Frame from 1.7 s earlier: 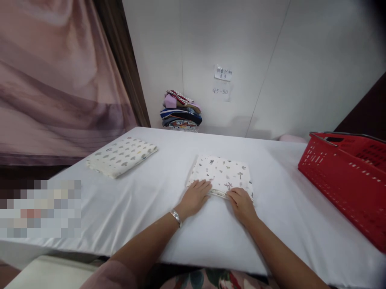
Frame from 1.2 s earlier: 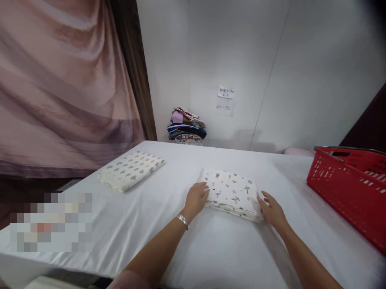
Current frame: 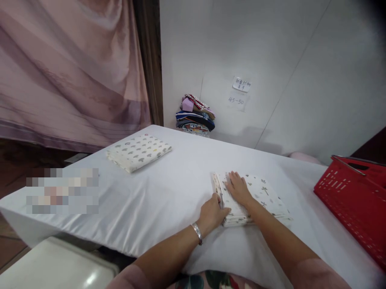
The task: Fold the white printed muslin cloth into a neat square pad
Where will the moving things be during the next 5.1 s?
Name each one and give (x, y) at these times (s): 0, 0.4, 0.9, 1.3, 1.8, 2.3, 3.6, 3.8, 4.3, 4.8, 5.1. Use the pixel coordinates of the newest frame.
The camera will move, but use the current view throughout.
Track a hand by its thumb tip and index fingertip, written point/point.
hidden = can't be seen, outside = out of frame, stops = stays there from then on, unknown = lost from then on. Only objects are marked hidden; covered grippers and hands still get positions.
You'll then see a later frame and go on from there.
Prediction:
white printed muslin cloth: (252, 197) (252, 197) (252, 197) (251, 197) (250, 197) (248, 198) (243, 198) (243, 195) (242, 194) (246, 193) (239, 198)
left hand: (228, 210)/(221, 203) (228, 211)/(221, 206) (213, 179)/(214, 172) (213, 175)/(217, 170) (214, 175)/(218, 173) (211, 173)/(216, 171) (247, 207)/(244, 194) (258, 206)/(252, 192) (267, 217)/(268, 204) (269, 215)/(271, 206) (242, 188)/(237, 177)
right hand: (227, 183)/(228, 175) (224, 189)/(224, 179) (224, 190)/(222, 183) (221, 201)/(221, 189) (220, 202)/(221, 190) (219, 201)/(219, 189) (261, 173)/(262, 177) (256, 170)/(259, 176) (253, 170)/(254, 171) unknown

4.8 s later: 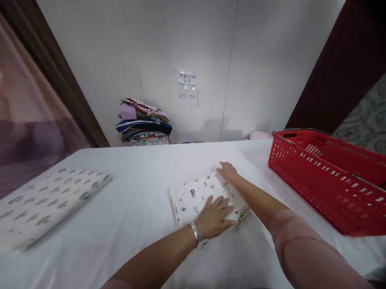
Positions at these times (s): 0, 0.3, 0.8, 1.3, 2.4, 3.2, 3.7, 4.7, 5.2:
white printed muslin cloth: (210, 203) (206, 209) (210, 207) (200, 199) (194, 194) stops
left hand: (234, 221)/(236, 206) (206, 198)/(199, 185) (197, 190)/(192, 181) (181, 180)/(176, 177) (191, 217)/(192, 213) (191, 219)/(192, 218) (191, 220)/(192, 216) (191, 221)/(192, 216) (179, 229)/(181, 226)

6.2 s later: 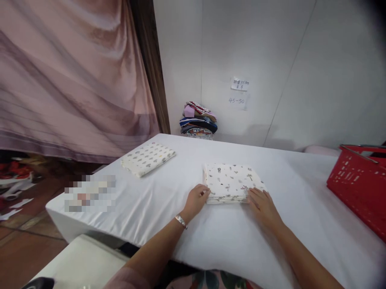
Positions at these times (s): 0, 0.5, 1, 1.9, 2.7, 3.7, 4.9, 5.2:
white printed muslin cloth: (233, 182) (234, 182) (233, 185) (237, 198) (238, 192) (241, 191) stops
left hand: (209, 191)/(211, 192) (208, 186)/(207, 184) (210, 184)/(204, 177) (212, 184)/(207, 177) (207, 169)/(204, 166) (211, 176)/(211, 177) (212, 170)/(211, 168) (212, 167)/(210, 166)

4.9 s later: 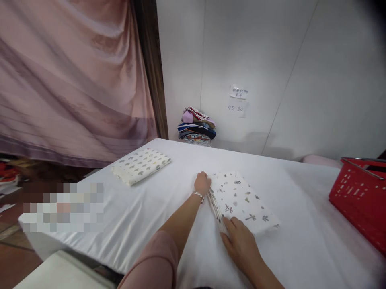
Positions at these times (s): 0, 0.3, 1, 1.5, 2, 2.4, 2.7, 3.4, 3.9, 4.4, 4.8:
white printed muslin cloth: (241, 201) (240, 202) (239, 203) (238, 203) (238, 201) (239, 202) (238, 202) (235, 196) (244, 195) (230, 213) (229, 215)
left hand: (208, 180)/(207, 177) (208, 176)/(206, 176) (206, 178)/(206, 177) (207, 179)/(203, 178) (207, 178)/(204, 177) (207, 179)/(205, 175) (206, 180)/(207, 172) (205, 194)/(212, 195) (208, 196)/(213, 188) (213, 175)/(211, 171) (214, 181)/(210, 182)
right hand: (226, 232)/(222, 221) (228, 233)/(224, 222) (228, 233)/(222, 222) (226, 242)/(220, 225) (234, 250)/(220, 234) (236, 244)/(221, 231) (239, 240)/(225, 227) (266, 211)/(268, 189) (274, 196)/(278, 174) (273, 191)/(272, 181) (258, 192)/(259, 193)

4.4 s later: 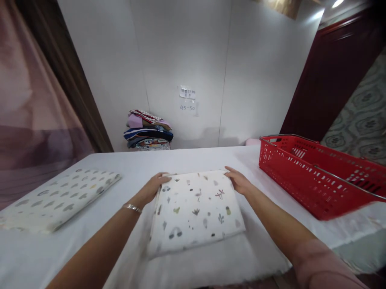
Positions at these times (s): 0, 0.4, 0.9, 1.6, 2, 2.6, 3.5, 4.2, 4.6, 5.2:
white printed muslin cloth: (195, 208) (197, 210) (198, 210) (199, 205) (196, 199) (184, 194) (202, 197) (205, 195) stops
left hand: (172, 179)/(171, 175) (176, 184)/(173, 186) (177, 184)/(173, 186) (178, 181)/(174, 183) (173, 185)/(172, 187) (161, 194)/(160, 199) (193, 228)/(194, 232) (191, 226)/(193, 231) (196, 230)/(193, 235) (193, 230)/(193, 235)
right hand: (225, 175)/(224, 168) (217, 180)/(218, 180) (218, 180)/(220, 179) (212, 178)/(216, 174) (200, 166)/(203, 161) (201, 177)/(204, 169) (210, 196)/(206, 191) (201, 226)/(196, 222) (202, 219)/(200, 225) (201, 216)/(199, 221)

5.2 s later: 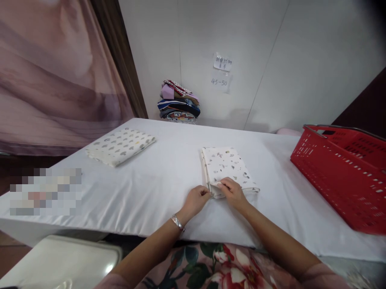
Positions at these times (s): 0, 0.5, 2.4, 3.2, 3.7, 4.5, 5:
left hand: (211, 193)/(210, 197) (208, 196)/(208, 200) (207, 167)/(204, 172) (208, 162)/(205, 168) (206, 154)/(203, 159) (203, 150)/(202, 154) (213, 154)/(212, 148)
right hand: (220, 184)/(217, 188) (215, 196)/(210, 193) (216, 199)/(209, 193) (214, 186)/(209, 180) (212, 183)/(211, 173) (208, 178)/(207, 168) (216, 168)/(216, 158)

